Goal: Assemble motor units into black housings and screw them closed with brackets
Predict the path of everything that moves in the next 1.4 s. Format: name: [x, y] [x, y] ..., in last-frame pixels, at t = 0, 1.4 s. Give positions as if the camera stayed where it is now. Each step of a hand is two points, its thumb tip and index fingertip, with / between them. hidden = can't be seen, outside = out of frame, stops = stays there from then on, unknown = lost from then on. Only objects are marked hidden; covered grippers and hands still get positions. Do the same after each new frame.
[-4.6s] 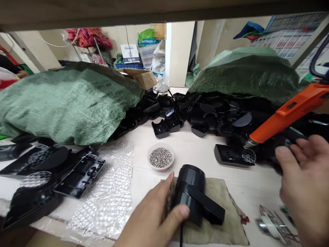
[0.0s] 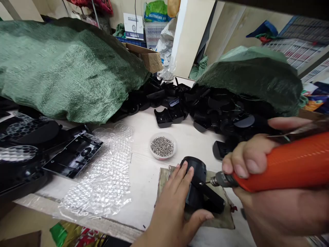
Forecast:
orange electric screwdriver: [285, 165] [265, 149]
left hand: [209, 215]/[194, 170] [202, 207]/[194, 169]

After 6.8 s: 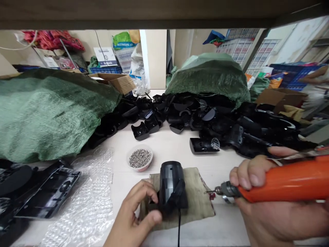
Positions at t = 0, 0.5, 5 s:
orange electric screwdriver: [285, 181] [277, 171] [253, 120]
motor unit with circuit board and cord: [228, 198] hidden [216, 204]
left hand: [166, 209]/[161, 204] [171, 201]/[160, 205] unknown
right hand: outside/[264, 153] [328, 190]/[239, 150] outside/[328, 195]

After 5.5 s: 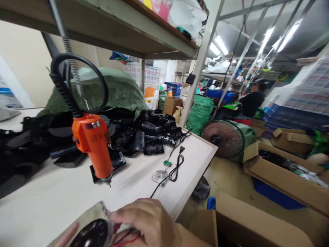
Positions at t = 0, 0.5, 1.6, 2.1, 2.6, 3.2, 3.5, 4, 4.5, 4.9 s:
motor unit with circuit board and cord: [94, 235] outside outside outside outside outside outside outside outside outside
right hand: outside/[107, 222] [108, 236]/[100, 246] outside outside outside outside outside outside outside outside

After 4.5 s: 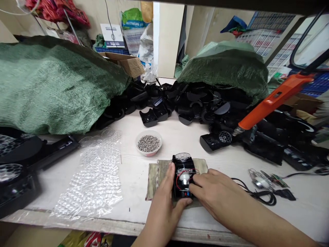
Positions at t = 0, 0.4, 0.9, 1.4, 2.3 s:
left hand: [185, 197]/[173, 164] [182, 197]/[185, 182] [180, 197]/[184, 188] [183, 197]/[185, 191] [183, 198]/[186, 192]
right hand: [199, 192]/[194, 195] [196, 194]/[188, 195] [213, 173]/[203, 173] [209, 186]/[192, 187] [198, 172]/[191, 173]

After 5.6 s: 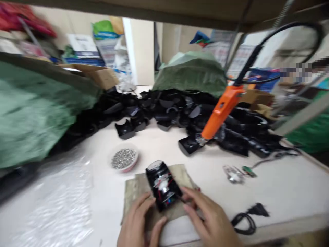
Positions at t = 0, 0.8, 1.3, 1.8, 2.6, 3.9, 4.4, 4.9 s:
open black housing half: [163, 185] [159, 184] [160, 185] [157, 188] [152, 195] [152, 195] hidden hidden
motor unit with circuit board and cord: [163, 185] [159, 183] [159, 186] [156, 188] [151, 192] hidden hidden hidden
black vented housing cover: [164, 123] [164, 123] [164, 123] [157, 131] [153, 148] [167, 180] [172, 191] [172, 187]
right hand: [186, 204]/[179, 189] [179, 198]/[173, 199] [167, 150]/[166, 151] [155, 135]/[156, 133] [172, 162]/[171, 145] [166, 206]/[170, 172] unknown

